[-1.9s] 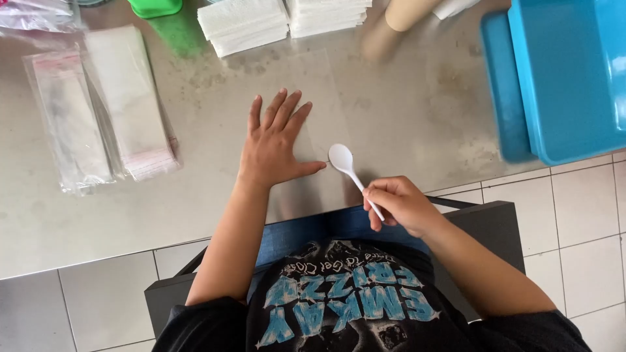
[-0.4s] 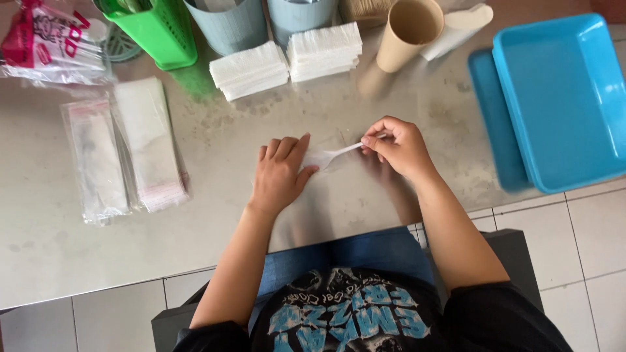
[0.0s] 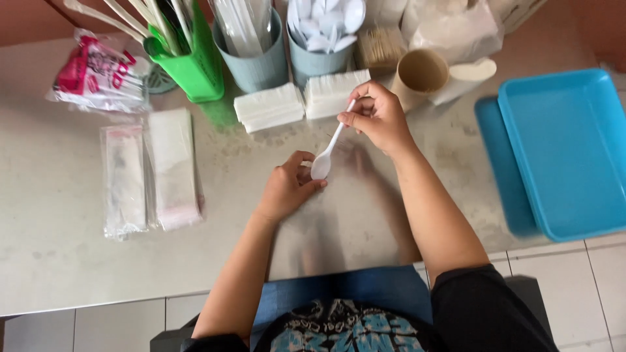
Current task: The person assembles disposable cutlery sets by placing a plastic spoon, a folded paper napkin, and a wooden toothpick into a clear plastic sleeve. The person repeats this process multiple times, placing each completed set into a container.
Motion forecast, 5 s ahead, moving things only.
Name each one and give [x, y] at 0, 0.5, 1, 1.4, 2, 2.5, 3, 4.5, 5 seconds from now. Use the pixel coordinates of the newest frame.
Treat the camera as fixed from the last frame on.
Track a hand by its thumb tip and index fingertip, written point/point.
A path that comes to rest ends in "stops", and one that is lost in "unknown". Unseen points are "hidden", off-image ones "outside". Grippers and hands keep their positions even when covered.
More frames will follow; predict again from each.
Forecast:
white plastic spoon: [332, 145] [319, 126] [308, 153] [323, 133] [321, 142] [325, 144] [325, 151] [314, 179] [314, 179]
clear plastic sleeve: [331, 147] [319, 126] [311, 151] [323, 136] [323, 142] [326, 142] [328, 145] [324, 176] [324, 176]
left hand: [326, 186]/[314, 164] [328, 158]/[322, 141] [304, 130]/[317, 146] [309, 152]/[323, 143] [306, 153]/[323, 142] [313, 156]/[328, 143] [319, 162]/[328, 144] [327, 102]/[325, 107] [335, 94]/[338, 92]
right hand: [340, 115]/[349, 102] [315, 98]/[321, 74] [305, 121]/[307, 101] [324, 101]/[336, 81] [322, 112]/[330, 92] [329, 110]/[336, 94] [333, 112]/[337, 106] [353, 123]/[358, 130] [356, 123]/[361, 129]

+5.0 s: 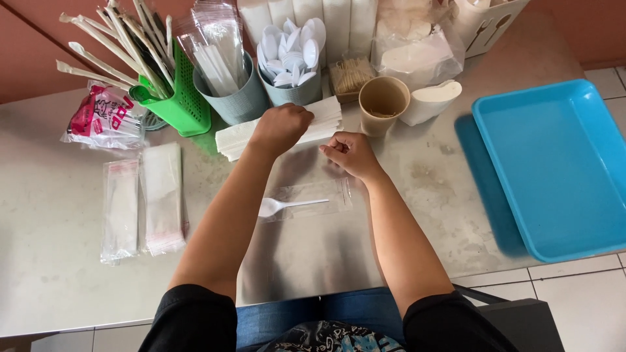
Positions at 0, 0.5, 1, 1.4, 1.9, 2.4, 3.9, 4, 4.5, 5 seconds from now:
white plastic spoon: [290, 204] [290, 204] [290, 204] [290, 204] [286, 200] [259, 173] [265, 172] stops
clear plastic sleeve: [304, 200] [304, 200] [304, 200] [304, 200] [304, 197] [274, 169] [282, 169] stops
folded white paper napkin: [321, 112] [317, 124] [313, 158] [321, 151] [322, 146] [338, 151] [298, 161] [292, 163] [277, 168] [272, 170]
left hand: [304, 124]/[306, 122] [299, 117]/[310, 110] [303, 150]/[310, 134] [261, 201]/[242, 186] [264, 194]/[253, 201] [225, 173]/[235, 168] stops
right hand: [324, 150]/[329, 155] [323, 149]/[325, 143] [315, 162]/[312, 146] [322, 151]/[321, 137] [331, 146]/[331, 137] [348, 149]/[347, 140] [325, 154]/[328, 152] [317, 157]/[321, 154] [302, 167]/[306, 160] [300, 168]/[303, 160]

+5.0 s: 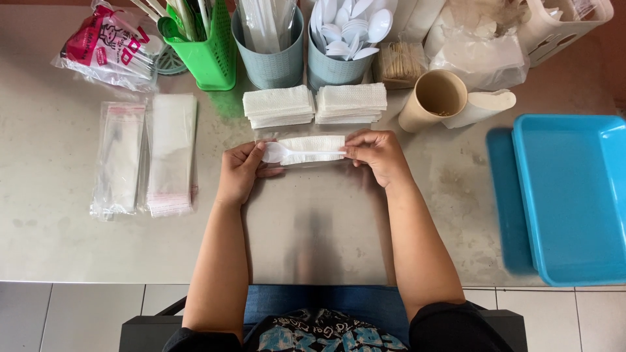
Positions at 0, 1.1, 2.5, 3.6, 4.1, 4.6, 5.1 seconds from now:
white plastic spoon: [300, 153] [317, 127] [315, 185] [349, 178] [384, 215] [436, 221] [436, 221]
clear plastic sleeve: [310, 151] [327, 113] [312, 171] [361, 170] [394, 173] [499, 222] [499, 222]
folded white paper napkin: [312, 149] [320, 113] [312, 163] [320, 159] [323, 160] [335, 166] [335, 166]
brown paper cup of toothpicks: [434, 101] [434, 101] [434, 101] [434, 101] [434, 101] [434, 101] [428, 114]
left hand: [260, 144]/[272, 141] [281, 154]/[293, 138] [319, 170]/[295, 144] [299, 157]/[281, 137] [496, 162]/[497, 148] [435, 127]/[448, 104] [444, 136]/[437, 134]
right hand: [340, 153]/[344, 144] [309, 155]/[318, 130] [313, 198]/[332, 194] [318, 186]/[326, 183] [350, 174]/[356, 173] [428, 138]/[456, 141] [433, 113]/[473, 98]

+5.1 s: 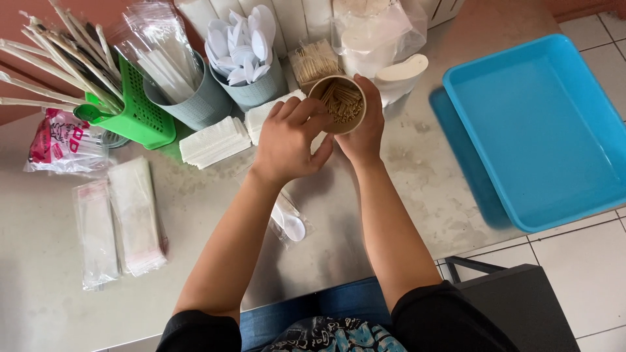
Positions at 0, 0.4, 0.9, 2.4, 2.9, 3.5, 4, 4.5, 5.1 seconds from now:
brown paper cup of toothpicks: [338, 106] [329, 107] [328, 108] [326, 109] [328, 109] [326, 109] [330, 108] [330, 109] [335, 95]
wooden toothpick: hidden hidden hidden hidden hidden hidden hidden [331, 106] [249, 153]
left hand: [332, 129]/[326, 129] [317, 120]/[327, 129] [322, 116]/[330, 124] [337, 132]/[331, 123] [320, 126]/[325, 119] [328, 126]/[328, 125] [317, 119]/[322, 116] [328, 104]/[311, 105] [229, 155]/[233, 156]
right hand: [332, 106]/[355, 81] [329, 108]/[346, 85] [331, 110]/[344, 86] [329, 110]/[344, 87] [330, 111]/[344, 87] [329, 110]/[344, 88] [325, 111]/[342, 89] [319, 113]/[339, 86] [314, 118]/[346, 93]

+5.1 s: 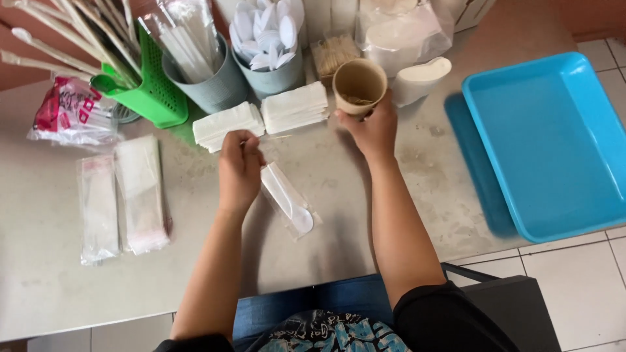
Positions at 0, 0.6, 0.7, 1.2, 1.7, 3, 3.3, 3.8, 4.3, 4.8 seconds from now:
white plastic spoon: [291, 203] [262, 207] [259, 209] [228, 201] [239, 196] [278, 148] [267, 143] [246, 164] [116, 61] [140, 76]
clear plastic sleeve: [286, 196] [273, 197] [269, 198] [240, 189] [248, 184] [278, 129] [272, 127] [267, 150] [158, 43] [163, 60]
folded white paper napkin: [282, 191] [260, 193] [258, 196] [225, 191] [236, 185] [274, 125] [268, 120] [262, 145] [142, 41] [156, 63]
wooden toothpick: [271, 139] [199, 161] [197, 163] [180, 170] [181, 164] hidden hidden hidden hidden hidden
left hand: [251, 139]/[255, 141] [184, 170]/[195, 172] [181, 171]/[192, 172] [161, 175]/[167, 181] [160, 162]/[158, 170] [260, 119]/[211, 70] [277, 141]/[269, 128] [266, 162]/[260, 158] [223, 162]/[222, 155] [228, 165]/[232, 158]
right hand: [338, 111]/[372, 89] [294, 225]/[307, 192] [292, 232]/[296, 196] [267, 207]/[273, 188] [272, 202]/[276, 181] [284, 164]/[300, 147] [272, 160]/[288, 148] [266, 154]/[272, 136] [154, 31]/[181, 40] [169, 73]/[171, 53]

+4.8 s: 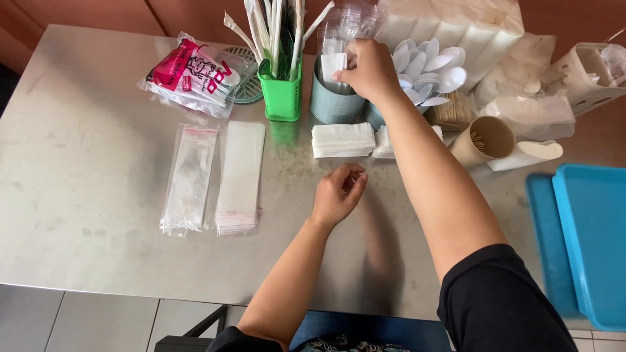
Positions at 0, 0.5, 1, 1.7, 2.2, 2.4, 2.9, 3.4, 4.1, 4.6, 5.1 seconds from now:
white plastic spoon: [335, 78] [341, 60] [337, 73] [344, 66] hidden hidden hidden hidden hidden hidden hidden
clear plastic sleeve: [335, 66] [340, 51] [337, 63] [345, 56] [345, 53] [351, 54] [367, 63] hidden hidden hidden hidden
folded white paper napkin: [335, 68] [340, 55] [337, 67] [345, 56] [345, 53] [350, 55] [367, 66] hidden hidden hidden hidden
gray-blue container of wrapped cutlery sets: [336, 99] [333, 85] [337, 98] [341, 95] stops
clear plastic sleeve: hidden hidden hidden hidden hidden hidden [246, 174] [246, 174] [246, 174] [250, 174] [266, 183]
left hand: [363, 178]/[363, 173] [361, 179]/[361, 174] [354, 157]/[355, 152] [343, 101]/[340, 102] [339, 103]/[342, 104] [343, 101]/[342, 102] [374, 156]/[373, 140] [339, 255]/[336, 250] [245, 232]/[247, 215] [241, 226]/[241, 220] [266, 210]/[263, 196]
right hand: [332, 78]/[342, 63] [339, 64]/[353, 59] [334, 78]/[347, 65] [342, 65]/[364, 58] [348, 65]/[375, 29] [355, 56]/[385, 22] [404, 88]/[437, 97] [412, 191]/[418, 192] [417, 196]/[420, 195] stops

